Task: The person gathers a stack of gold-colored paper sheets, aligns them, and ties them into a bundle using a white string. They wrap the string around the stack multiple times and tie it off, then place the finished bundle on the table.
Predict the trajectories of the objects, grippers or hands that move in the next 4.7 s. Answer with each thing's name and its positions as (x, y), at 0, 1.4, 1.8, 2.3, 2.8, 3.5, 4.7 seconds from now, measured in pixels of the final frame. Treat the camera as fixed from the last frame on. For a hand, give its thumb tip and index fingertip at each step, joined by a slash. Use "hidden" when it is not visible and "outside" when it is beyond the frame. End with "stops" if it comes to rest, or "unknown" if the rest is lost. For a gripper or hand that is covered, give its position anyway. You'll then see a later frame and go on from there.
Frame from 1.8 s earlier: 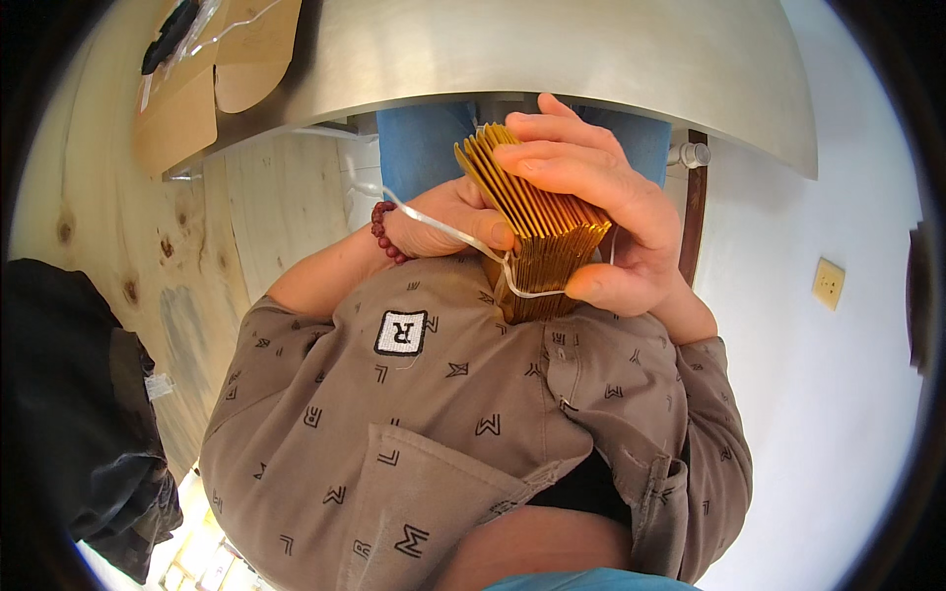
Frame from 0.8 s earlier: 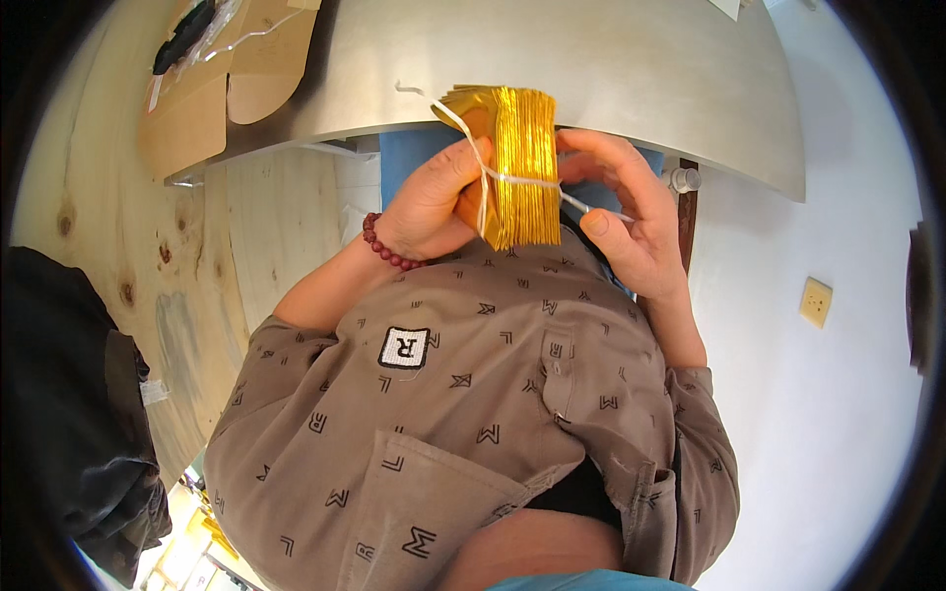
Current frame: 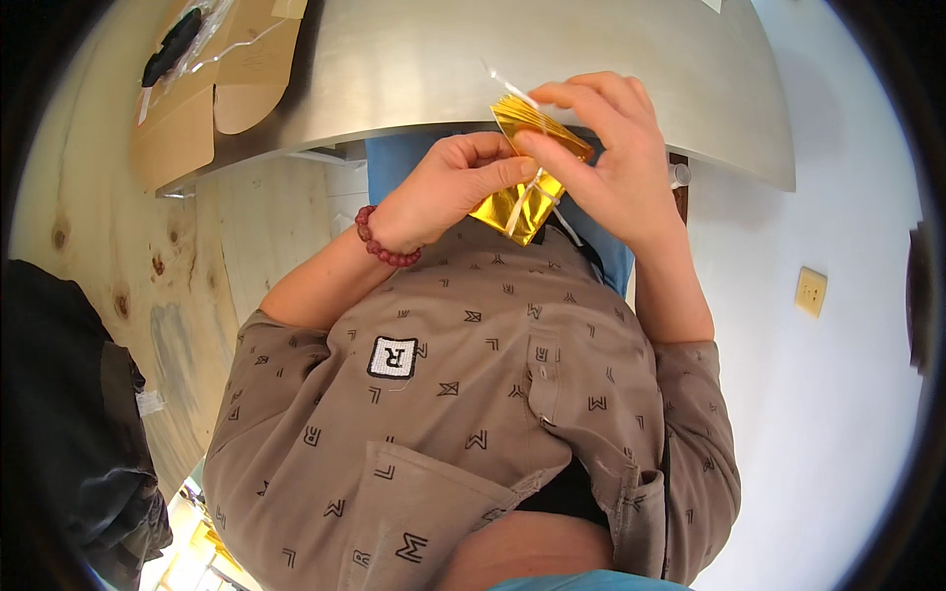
gold paper bundle with white string: (529, 177) (494, 158) (487, 181) (484, 134) (479, 136) (474, 126) (511, 147)
left hand: (524, 160)/(540, 152) (460, 140)/(501, 131) (453, 142)/(505, 151) (438, 113)/(488, 105) (446, 133)/(471, 97) (450, 115)/(474, 100) (474, 120)/(525, 123)
right hand: (552, 133)/(558, 104) (528, 226)/(535, 220) (590, 170)/(574, 202) (548, 157)/(549, 152) (534, 171)/(529, 177) (529, 180)/(536, 183) (550, 195)/(544, 169)

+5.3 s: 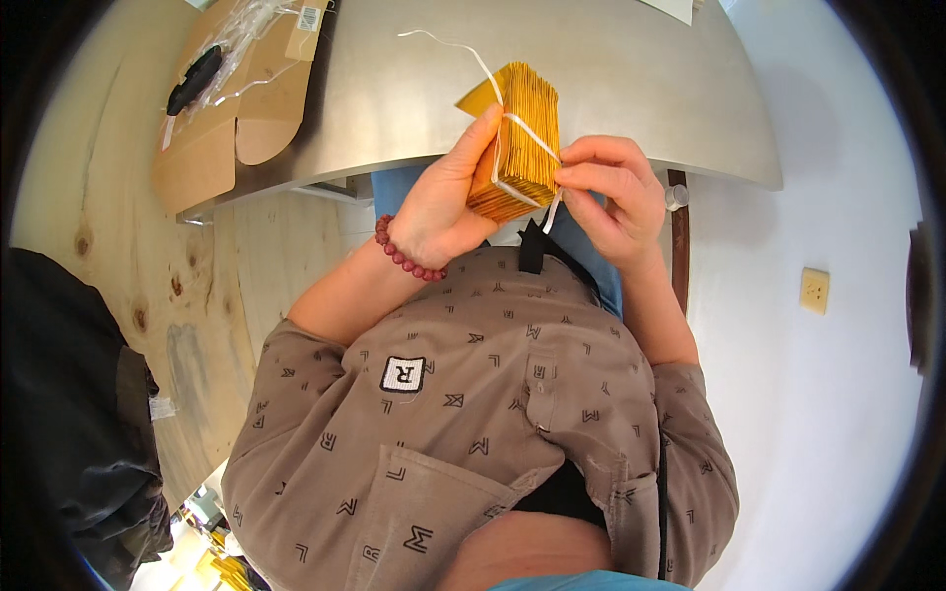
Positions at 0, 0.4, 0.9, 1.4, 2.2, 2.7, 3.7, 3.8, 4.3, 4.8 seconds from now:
gold paper bundle with white string: (514, 142) (512, 142) (503, 149) (505, 135) (508, 86) (507, 88) (485, 175) (489, 177) (505, 210) (507, 275)
left hand: (479, 108)/(534, 114) (466, 119)/(531, 124) (488, 142)/(509, 129) (472, 110)/(516, 111) (467, 65)/(512, 60) (462, 66)/(505, 57) (465, 138)/(517, 151) (467, 144)/(519, 157) (487, 169)/(532, 198) (491, 258)/(550, 274)
right hand: (561, 182)/(560, 173) (575, 159)/(565, 154) (535, 164)/(530, 147) (553, 143)/(536, 127) (550, 137)/(546, 116) (536, 142)/(538, 125) (552, 166)/(544, 181) (551, 165)/(545, 176) (559, 176)/(560, 178) (554, 261)/(566, 252)

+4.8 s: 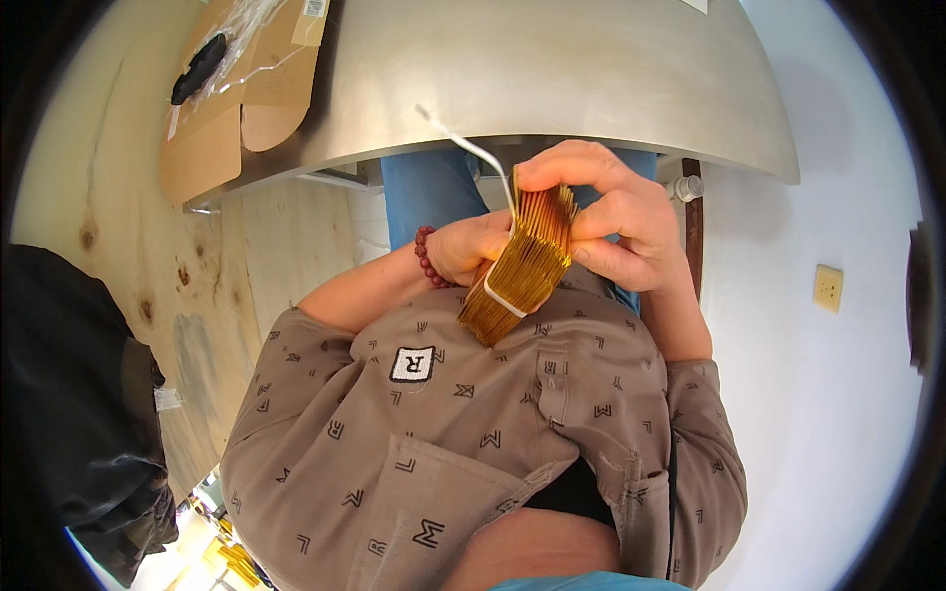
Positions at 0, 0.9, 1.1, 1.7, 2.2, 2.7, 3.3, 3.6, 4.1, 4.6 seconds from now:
gold paper bundle with white string: (522, 263) (538, 241) (525, 210) (527, 173) (544, 146) (516, 7) (514, 33) stops
left hand: (505, 245)/(565, 263) (517, 207)/(548, 176) (498, 168)/(521, 150) (525, 142)/(529, 118) (533, 98)/(543, 86) (457, 3)/outside (478, 58)/(464, 49) stops
right hand: (571, 249)/(583, 240) (567, 203)/(593, 201) (560, 174)/(584, 172) (543, 101)/(560, 106) (518, 46)/(535, 50) (542, 46)/(546, 12) (530, 43)/(545, 17) (529, 17)/(543, 3) (533, 13)/(539, 3) (512, 15)/(536, 1)

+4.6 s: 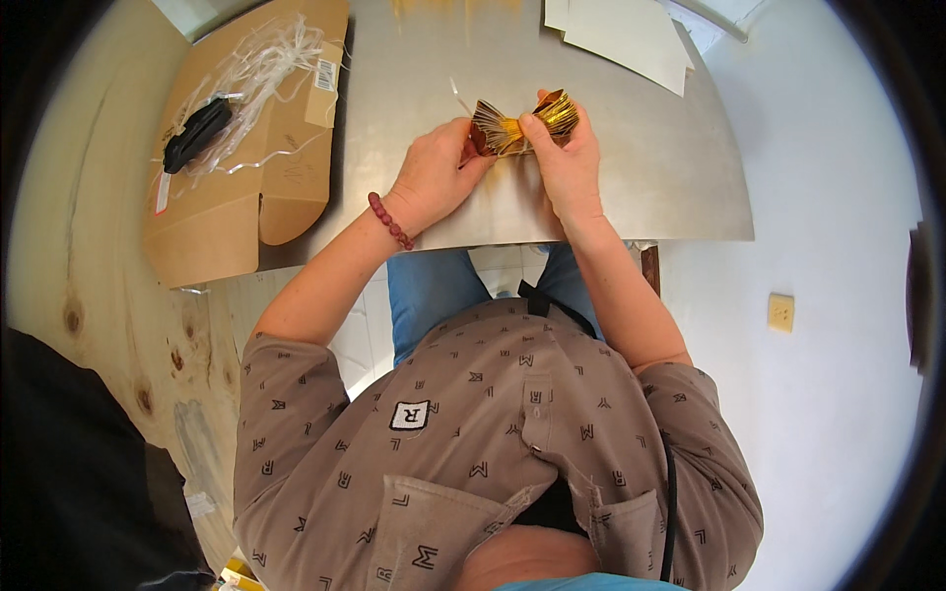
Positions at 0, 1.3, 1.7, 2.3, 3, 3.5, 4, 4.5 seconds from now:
gold paper bundle with white string: (520, 127) (535, 212) (543, 232) (544, 226) (547, 300) (543, 316) (543, 325) (518, 209)
left hand: (489, 155)/(472, 146) (528, 194)/(538, 167) (548, 209)/(551, 179) (529, 202)/(537, 179) (535, 266)/(549, 243) (525, 287)/(538, 268) (531, 289)/(542, 276) (483, 162)/(511, 162)
right hand: (524, 115)/(542, 96) (604, 160)/(592, 132) (555, 168)/(572, 173) (563, 201)/(558, 156) (576, 174)/(564, 205) (559, 193)/(559, 231) (560, 216)/(562, 248) (596, 118)/(558, 109)

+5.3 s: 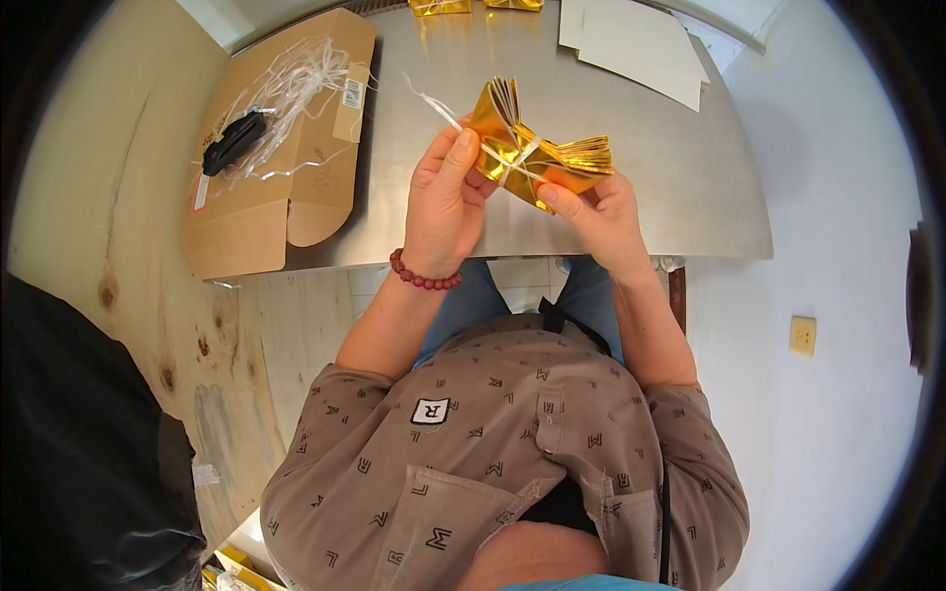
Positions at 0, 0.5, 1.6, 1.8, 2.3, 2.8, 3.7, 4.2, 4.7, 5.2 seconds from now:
gold paper bundle with white string: (529, 154) (539, 150) (555, 159) (542, 178) (551, 212) (555, 234) (554, 356) (547, 197) (531, 160) (519, 171)
left hand: (460, 136)/(484, 118) (463, 146)/(483, 114) (474, 152)/(494, 114) (475, 169)/(488, 123) (520, 213)/(536, 170) (518, 215)/(537, 177) (516, 304)/(547, 255) (493, 185)/(506, 154) (509, 181)/(511, 141) (500, 196)/(490, 177)
right hand: (542, 189)/(542, 159) (578, 159)/(576, 136) (583, 168)/(587, 151) (579, 212)/(593, 133) (546, 225)/(569, 162) (557, 218)/(557, 180) (533, 336)/(513, 303) (623, 236)/(594, 138) (548, 176)/(551, 153) (542, 179)/(539, 158)

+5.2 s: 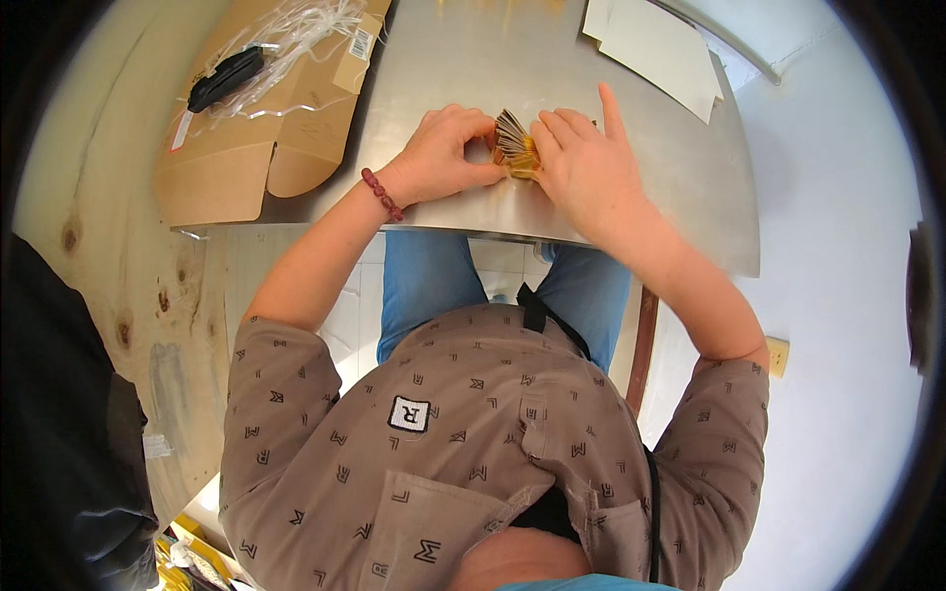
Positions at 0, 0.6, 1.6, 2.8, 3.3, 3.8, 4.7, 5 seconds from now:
gold paper bundle with white string: (523, 148) (531, 144) (541, 155) (527, 147) (528, 130) (525, 135) (563, 196) (538, 229)
left hand: (500, 171)/(491, 150) (502, 171)/(492, 148) (520, 139)/(531, 118) (509, 78)/(512, 91) (476, 63)/(479, 78) (480, 56)/(486, 74) (541, 109)/(535, 121) (525, 126)/(542, 136)
right hand: (547, 159)/(547, 138) (555, 164)/(546, 121) (547, 171)/(551, 157) (523, 163)/(521, 156) (532, 167)/(547, 144) (535, 183)/(561, 129) (559, 176)/(575, 145) (558, 216)/(566, 152)

